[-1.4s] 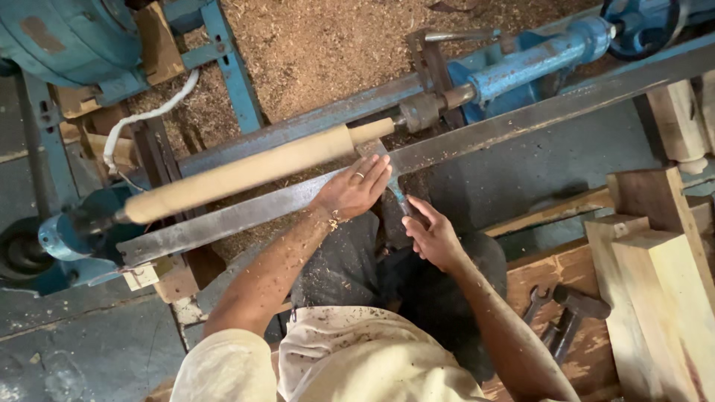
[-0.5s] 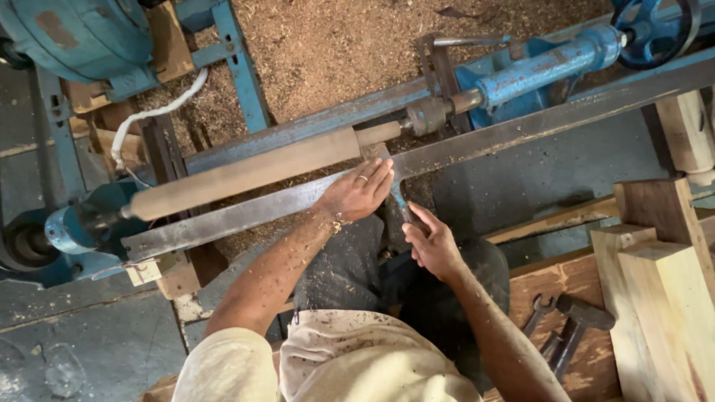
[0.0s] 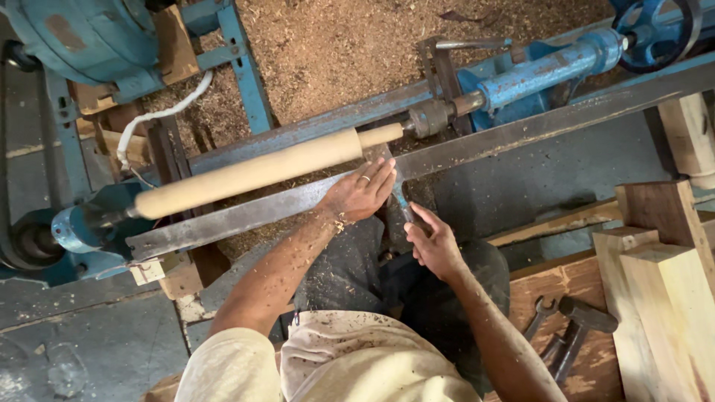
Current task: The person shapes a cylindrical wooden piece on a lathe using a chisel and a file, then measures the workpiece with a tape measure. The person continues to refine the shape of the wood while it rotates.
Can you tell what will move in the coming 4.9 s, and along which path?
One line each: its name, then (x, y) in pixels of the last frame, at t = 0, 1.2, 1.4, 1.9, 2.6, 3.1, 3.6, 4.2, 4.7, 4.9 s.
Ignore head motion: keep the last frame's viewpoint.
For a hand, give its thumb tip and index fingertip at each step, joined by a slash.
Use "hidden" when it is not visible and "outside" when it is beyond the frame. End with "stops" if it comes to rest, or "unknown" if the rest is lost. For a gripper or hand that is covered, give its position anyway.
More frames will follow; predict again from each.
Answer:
wide flat chisel with blue neck: (402, 201) (403, 199) (402, 199) (403, 201) (408, 197) (412, 192) (423, 182) (429, 176) (420, 205) (421, 201)
left hand: (383, 190)/(390, 170) (385, 188)/(391, 167) (386, 189)/(391, 167) (382, 189)/(390, 166) (386, 186)/(396, 163) (386, 184)/(399, 161) (386, 191)/(405, 170) (382, 198)/(408, 176) (379, 203)/(411, 192) (381, 203)/(411, 187)
right hand: (407, 230)/(410, 206) (408, 226)/(411, 204) (407, 227)/(410, 205) (408, 227)/(410, 205) (414, 224)/(418, 202) (422, 221)/(421, 198) (443, 210)/(438, 188) (456, 196)/(443, 177) (440, 224)/(425, 225) (448, 213)/(427, 228)

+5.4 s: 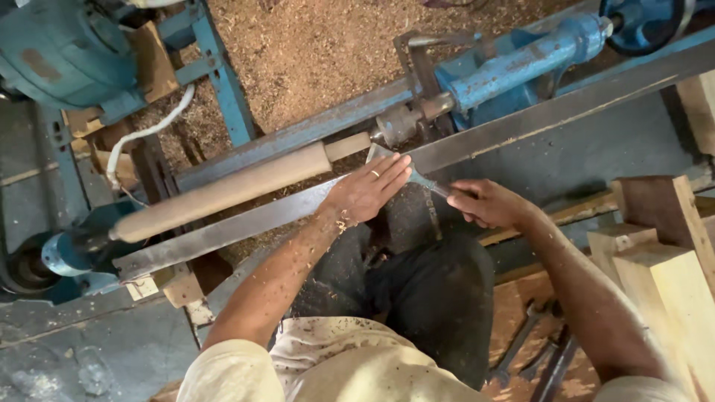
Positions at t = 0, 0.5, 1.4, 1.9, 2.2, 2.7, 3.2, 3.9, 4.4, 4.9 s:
wide flat chisel with blue neck: (422, 181) (421, 181) (414, 198) (402, 210) (389, 211) (383, 210) (413, 223) (397, 209) stops
left hand: (387, 190)/(408, 165) (385, 191)/(404, 165) (399, 206)/(396, 173) (401, 196)/(392, 174) (398, 192)/(387, 176) (397, 188)/(387, 178) (371, 141)/(356, 139) (360, 213)/(385, 195) (371, 207)/(388, 182) (375, 205)/(386, 181)
right hand: (452, 198)/(448, 191) (449, 204)/(447, 198) (432, 231)/(431, 218) (406, 238)/(409, 229) (391, 239)/(395, 236) (379, 245)/(387, 232) (439, 245)/(414, 258) (407, 237)/(408, 211) stops

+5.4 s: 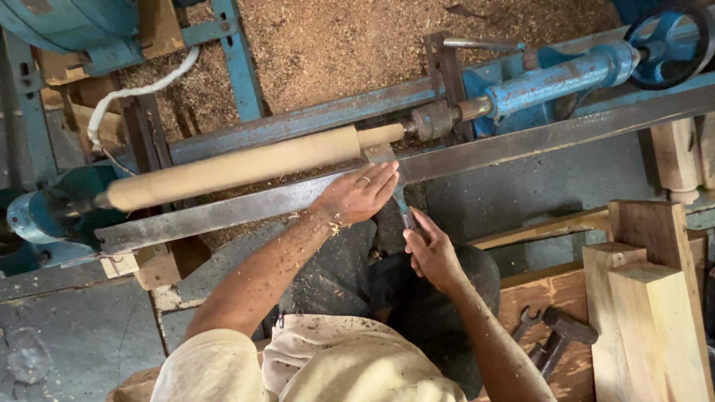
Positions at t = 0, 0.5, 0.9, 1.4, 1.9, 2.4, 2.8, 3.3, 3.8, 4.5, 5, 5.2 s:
left hand: (387, 194)/(394, 171) (390, 190)/(399, 171) (376, 191)/(411, 172) (382, 196)/(404, 172) (386, 195)/(400, 170) (386, 194)/(397, 170) (388, 193)/(395, 170) stops
right hand: (406, 233)/(409, 210) (408, 231)/(409, 206) (418, 227)/(422, 203) (414, 232)/(416, 206) (412, 233)/(415, 206) (408, 235)/(412, 208) stops

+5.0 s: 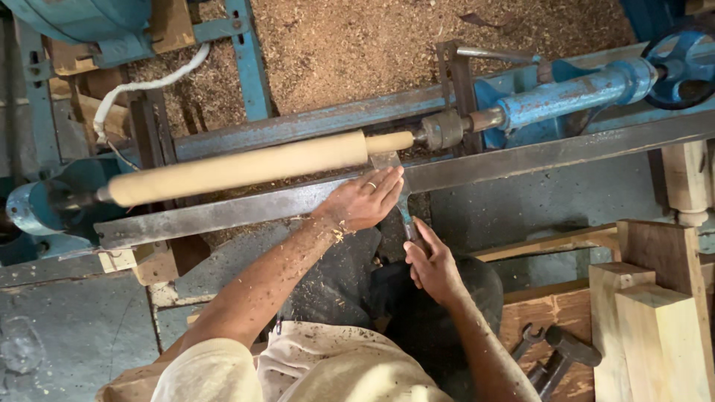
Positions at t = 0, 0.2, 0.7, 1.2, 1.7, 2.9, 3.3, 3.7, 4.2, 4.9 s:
wide flat chisel with blue neck: (404, 211) (403, 210) (403, 212) (403, 210) (404, 209) (411, 206) (415, 201) (442, 259) (475, 327) (493, 326)
left hand: (389, 201)/(395, 179) (391, 200)/(396, 178) (389, 199)/(395, 178) (387, 200)/(396, 177) (383, 201)/(398, 179) (376, 201)/(399, 180) (371, 206)/(396, 184) (374, 120)/(369, 94) (393, 83)/(376, 81) (400, 235)/(397, 197)
right hand: (407, 246)/(411, 220) (406, 247)/(411, 219) (405, 246)/(409, 219) (407, 242)/(410, 219) (410, 244)/(415, 221) (424, 240)/(425, 214) (434, 229)/(429, 206) (451, 278)/(422, 280) (460, 361)/(469, 361) (475, 355)/(485, 350)

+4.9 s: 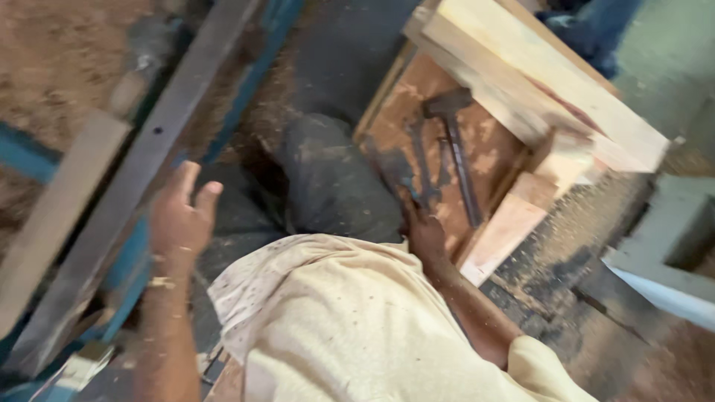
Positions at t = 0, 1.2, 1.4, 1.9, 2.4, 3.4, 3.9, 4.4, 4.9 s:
long narrow metal file: hidden (254, 181) (259, 184) (242, 182) (237, 181) stops
left hand: (225, 183)/(200, 161) (264, 188)/(289, 198) (235, 203)/(210, 182) (208, 178)/(201, 161) (203, 175)/(195, 159) (205, 178)/(196, 160) stops
right hand: (411, 212)/(416, 203) (295, 216)/(300, 220) (290, 208)/(287, 212) (282, 198)/(268, 186) (276, 197)/(262, 186) (268, 198)/(254, 186) stops

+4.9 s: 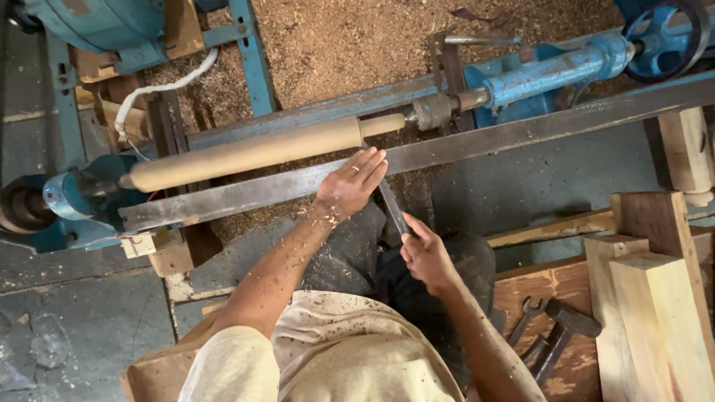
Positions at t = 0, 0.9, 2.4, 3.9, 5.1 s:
long narrow metal file: (392, 204) (390, 204) (502, 253) hidden hidden
left hand: (372, 182)/(383, 163) (373, 181)/(383, 162) (380, 171)/(389, 151) (367, 193)/(395, 178) (373, 192)/(382, 174)
right hand: (403, 237)/(398, 216) (399, 239)/(394, 216) (488, 312)/(501, 294) (403, 227)/(389, 225) (401, 222)/(397, 205)

